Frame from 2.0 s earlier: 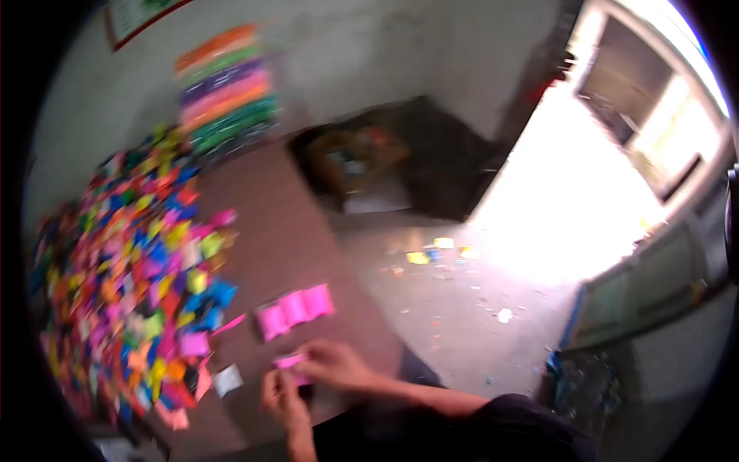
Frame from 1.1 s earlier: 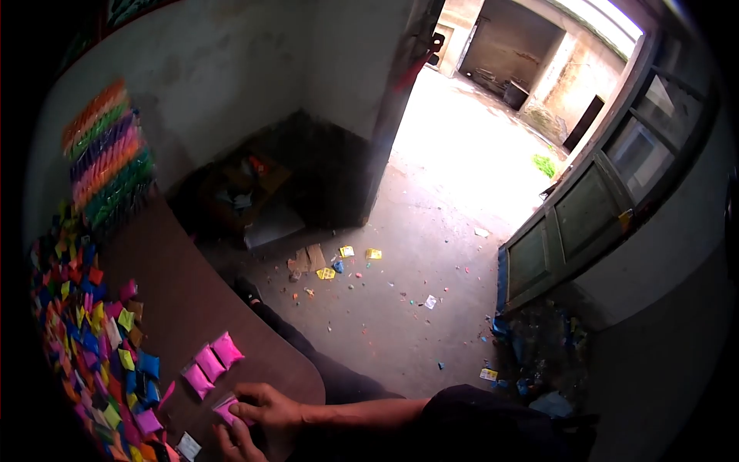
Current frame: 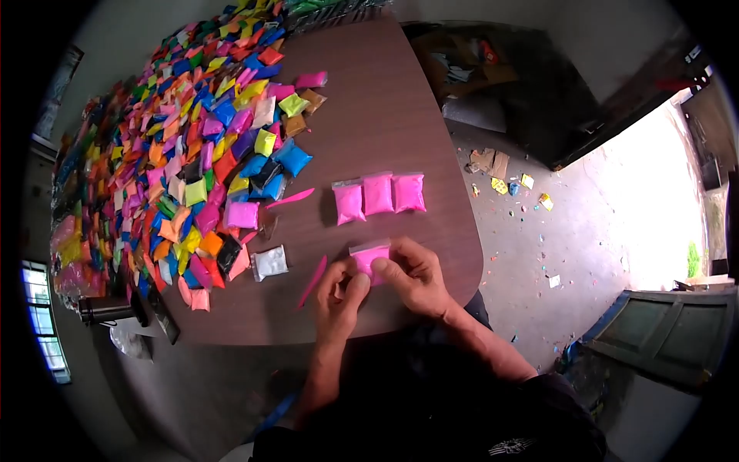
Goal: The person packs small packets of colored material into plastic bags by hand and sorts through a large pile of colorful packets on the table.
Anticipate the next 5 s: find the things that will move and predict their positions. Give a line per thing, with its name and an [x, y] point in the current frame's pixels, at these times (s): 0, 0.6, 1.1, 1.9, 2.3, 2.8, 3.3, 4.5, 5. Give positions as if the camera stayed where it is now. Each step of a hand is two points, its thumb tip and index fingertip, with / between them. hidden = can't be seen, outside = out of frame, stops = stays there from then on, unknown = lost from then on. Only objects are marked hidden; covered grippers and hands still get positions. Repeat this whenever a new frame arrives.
pink clay packet: [371, 261] [367, 274] [367, 279] [363, 269] [360, 271] [359, 274] [368, 287] [383, 282] [382, 271]
left hand: [362, 271]/[362, 268] [357, 269]/[358, 273] [356, 272]/[360, 275] [356, 270]/[355, 265] [357, 269]/[354, 263] [353, 272]/[351, 268] [362, 279]/[358, 278] [377, 286]/[374, 283] [379, 287]/[373, 275]
right hand: [377, 263]/[373, 247] [372, 269]/[370, 260] [373, 267]/[374, 262] [369, 272]/[368, 259] [371, 276]/[369, 262] [370, 285]/[372, 269] [377, 295]/[378, 278] [389, 273]/[390, 274] [385, 271]/[380, 270]

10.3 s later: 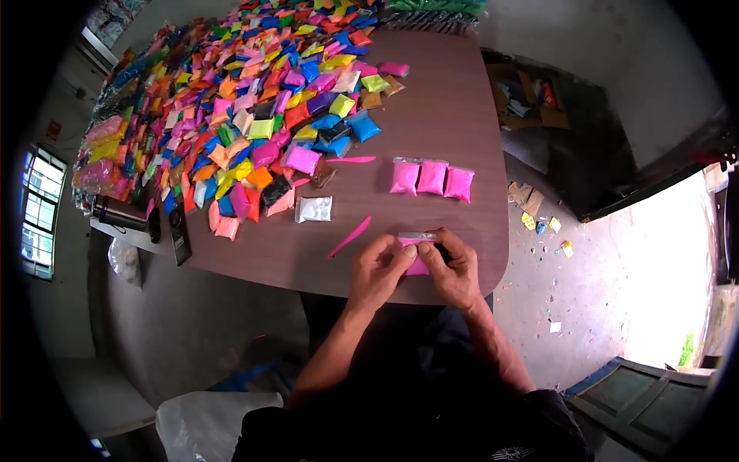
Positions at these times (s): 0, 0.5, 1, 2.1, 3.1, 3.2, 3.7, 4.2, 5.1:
pink clay packet: [417, 253] [422, 257] [433, 256] stops
pink plastic knife: [350, 237] [350, 237] [357, 233] [432, 251] [424, 257] [417, 256] [432, 253] [431, 263] [414, 254]
left hand: [411, 248]/[406, 258] [398, 252]/[390, 243] [350, 239]/[347, 236] [423, 250]/[422, 248] [415, 259]/[411, 258] [408, 257]/[403, 256] [425, 250]/[424, 249] [423, 264]/[420, 263] [407, 256]/[402, 256]
right hand: [422, 247]/[422, 246] [428, 251]/[427, 246] [444, 258]/[453, 239] [430, 289]/[437, 258] [429, 282]/[439, 259] [429, 282]/[438, 258] [431, 285]/[439, 267] [430, 284]/[438, 267] [438, 277]/[442, 260]

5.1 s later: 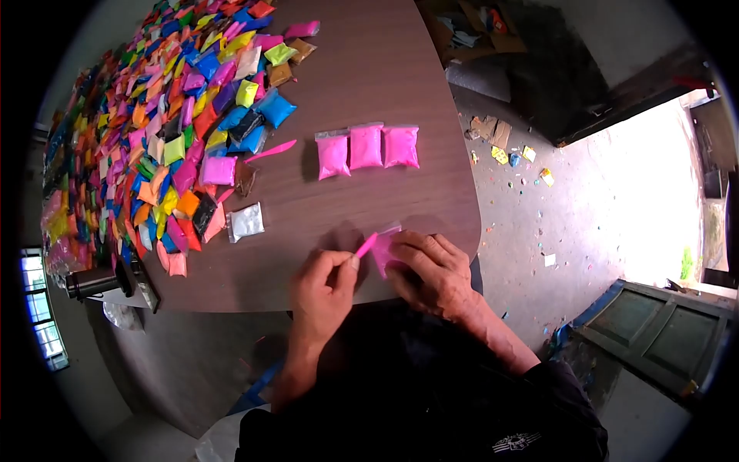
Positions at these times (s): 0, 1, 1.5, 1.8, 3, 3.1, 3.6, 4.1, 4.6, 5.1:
pink clay packet: [389, 249] [381, 247] [373, 248] [369, 246] [370, 245] [370, 246] [370, 248] [369, 249] [364, 249] [366, 255]
pink plastic knife: [364, 248] [361, 251] [338, 246] [351, 253] [355, 258] [366, 258] [366, 259] [334, 241] [303, 242] [304, 240]
left hand: [354, 257]/[348, 257] [351, 261]/[347, 262] [333, 256]/[327, 260] [347, 261]/[340, 261] [348, 267]/[340, 268] [359, 269]/[354, 271] [363, 267]/[356, 269] [332, 253]/[327, 257] [301, 254]/[293, 257] [300, 255]/[294, 258]
right hand: [398, 270]/[397, 253] [398, 256]/[391, 235] [391, 253]/[389, 230] [387, 255]/[393, 235] [380, 263]/[392, 238] [383, 262]/[393, 239] [382, 258]/[398, 242] [383, 258]/[394, 240] [373, 295]/[378, 246] [385, 286]/[381, 249]

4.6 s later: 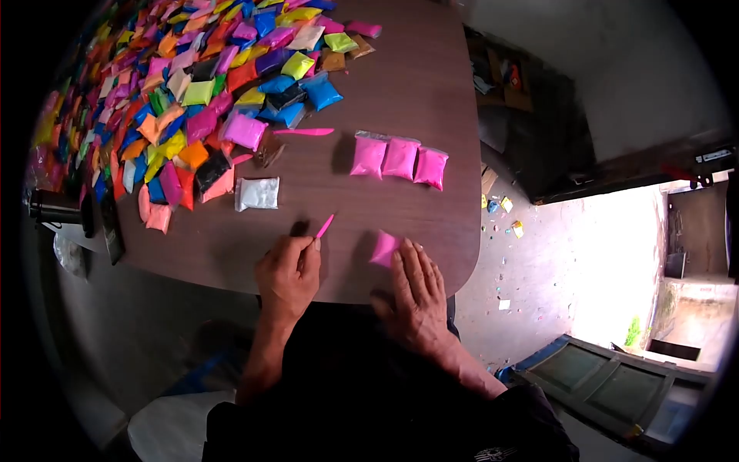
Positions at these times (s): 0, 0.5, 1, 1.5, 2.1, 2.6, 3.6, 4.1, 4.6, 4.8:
pink clay packet: [388, 251] [390, 255] [395, 241] [387, 175] [371, 156] [371, 154] [370, 148] stops
pink plastic knife: [323, 230] [324, 228] [323, 228] [322, 227] [322, 227] [321, 226] [326, 237] [317, 250] [308, 263] [308, 263]
left hand: [316, 242]/[309, 243] [316, 243]/[309, 243] [315, 241]/[307, 243] [311, 240]/[306, 239] [313, 241]/[304, 241] [314, 238]/[305, 238] [321, 245]/[314, 248] [315, 242]/[307, 233] [169, 78]/[162, 83] [172, 46]/[166, 48]
right hand: [376, 298]/[397, 251] [391, 290]/[401, 255] [412, 264]/[404, 242] [415, 187]/[398, 176] [398, 163]/[380, 145] [369, 177]/[370, 144] [364, 176]/[371, 137] [312, 208]/[301, 193] [297, 218]/[292, 188] [293, 218]/[290, 187]

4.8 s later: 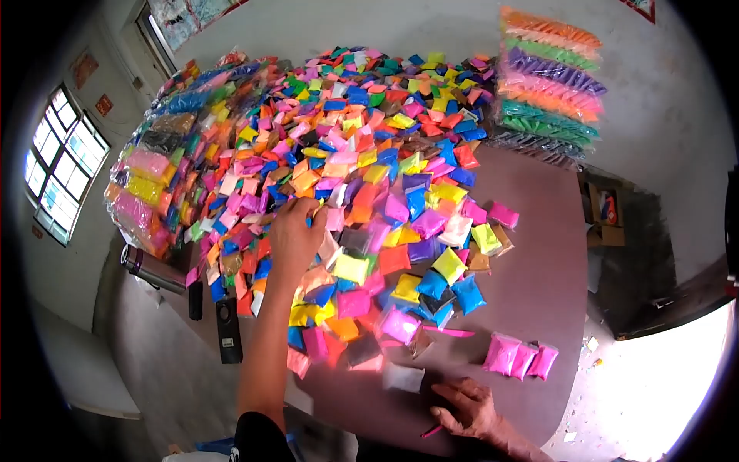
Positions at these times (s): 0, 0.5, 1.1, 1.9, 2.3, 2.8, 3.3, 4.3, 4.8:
light magenta clay packet: hidden hidden hidden hidden [448, 168] [425, 191] [403, 264] [393, 336] [450, 399]
light magenta clay packet: hidden hidden hidden hidden hidden [429, 215] [411, 285] [404, 279] [404, 279]
left hand: [322, 211]/[315, 209] [348, 169]/[340, 149] [364, 175]/[363, 159] [365, 164]/[362, 148] [445, 171]/[449, 154] [425, 198]/[419, 184] [412, 276]/[397, 262] [390, 324]/[384, 302] [449, 410]/[444, 390]
right hand: [436, 408]/[439, 388] [439, 410]/[440, 384] [439, 408]/[437, 389] [439, 406]/[437, 388] [439, 409]/[438, 389] [440, 406]/[441, 391] [440, 404]/[442, 390] [440, 407]/[442, 394] [459, 408]/[452, 395]

